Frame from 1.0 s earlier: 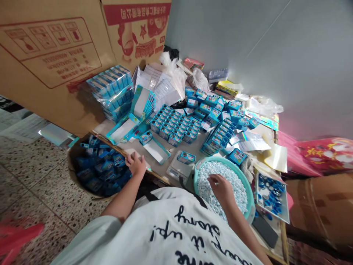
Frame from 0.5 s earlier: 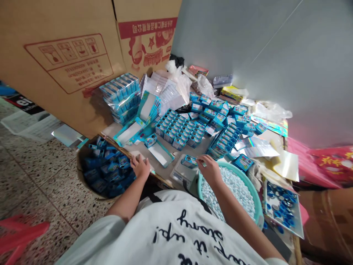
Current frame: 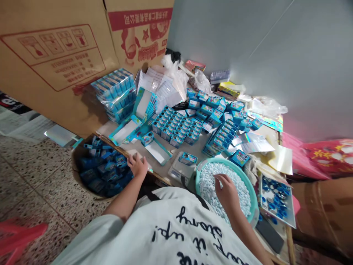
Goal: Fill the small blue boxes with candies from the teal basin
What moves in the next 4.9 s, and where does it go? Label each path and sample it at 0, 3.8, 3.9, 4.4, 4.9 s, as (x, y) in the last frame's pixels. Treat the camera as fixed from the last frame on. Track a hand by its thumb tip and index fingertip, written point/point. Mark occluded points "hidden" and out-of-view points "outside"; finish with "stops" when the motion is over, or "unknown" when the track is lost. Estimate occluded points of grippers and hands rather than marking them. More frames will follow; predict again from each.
right hand: (216, 179)/(212, 176) (205, 182)/(204, 175) (206, 182)/(204, 178) (206, 182)/(205, 181) (206, 185)/(203, 181)

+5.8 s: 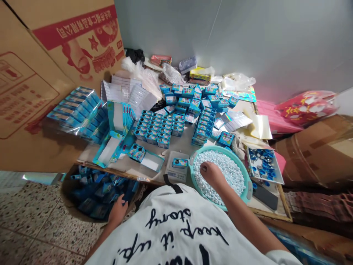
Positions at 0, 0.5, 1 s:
right hand: (203, 169)/(201, 171) (176, 162)/(174, 163) (201, 172)/(199, 167)

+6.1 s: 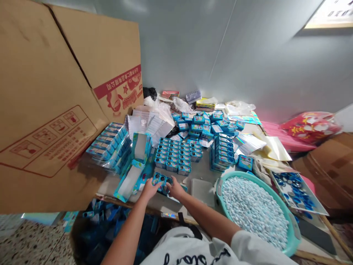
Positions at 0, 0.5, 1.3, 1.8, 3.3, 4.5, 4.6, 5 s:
small blue candy box: hidden hidden (197, 153) (200, 188) (209, 191) stops
right hand: (171, 179)/(174, 172) (190, 164)/(188, 158) (197, 158)/(194, 157) (204, 193)/(199, 184) (239, 207)/(236, 205) (270, 222)/(268, 215) stops

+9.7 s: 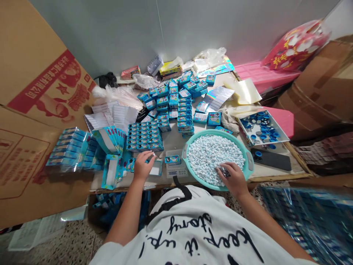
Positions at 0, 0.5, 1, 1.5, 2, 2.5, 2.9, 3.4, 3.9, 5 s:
small blue candy box: (173, 160) (173, 160) (168, 160) (173, 155) (185, 146) (192, 147) (189, 150) (190, 147) (192, 153) (171, 160)
left hand: (155, 156)/(155, 153) (160, 157)/(161, 154) (190, 156)/(189, 149) (174, 162)/(174, 155) (187, 156)/(195, 147) (195, 160)/(203, 152) (190, 159)/(196, 151) (192, 156)/(199, 149) (189, 158)/(194, 147) (166, 167)/(160, 150)
right hand: (219, 170)/(219, 165) (219, 170)/(219, 165) (219, 170)/(219, 166) (219, 170)/(219, 166) (220, 166)/(216, 160) (204, 167)/(196, 159) (197, 165)/(192, 161) (200, 162)/(194, 156) (203, 159)/(202, 157) (227, 170)/(227, 165)

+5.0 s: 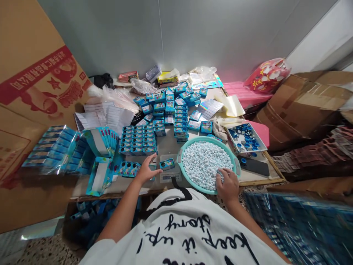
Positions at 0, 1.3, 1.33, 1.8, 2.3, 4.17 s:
left hand: (162, 170)/(157, 154) (189, 171)/(190, 174) unknown
right hand: (219, 175)/(219, 170) (220, 174)/(218, 170) (220, 174)/(218, 170) (220, 174)/(219, 170) (220, 174)/(219, 170) (183, 168)/(178, 157)

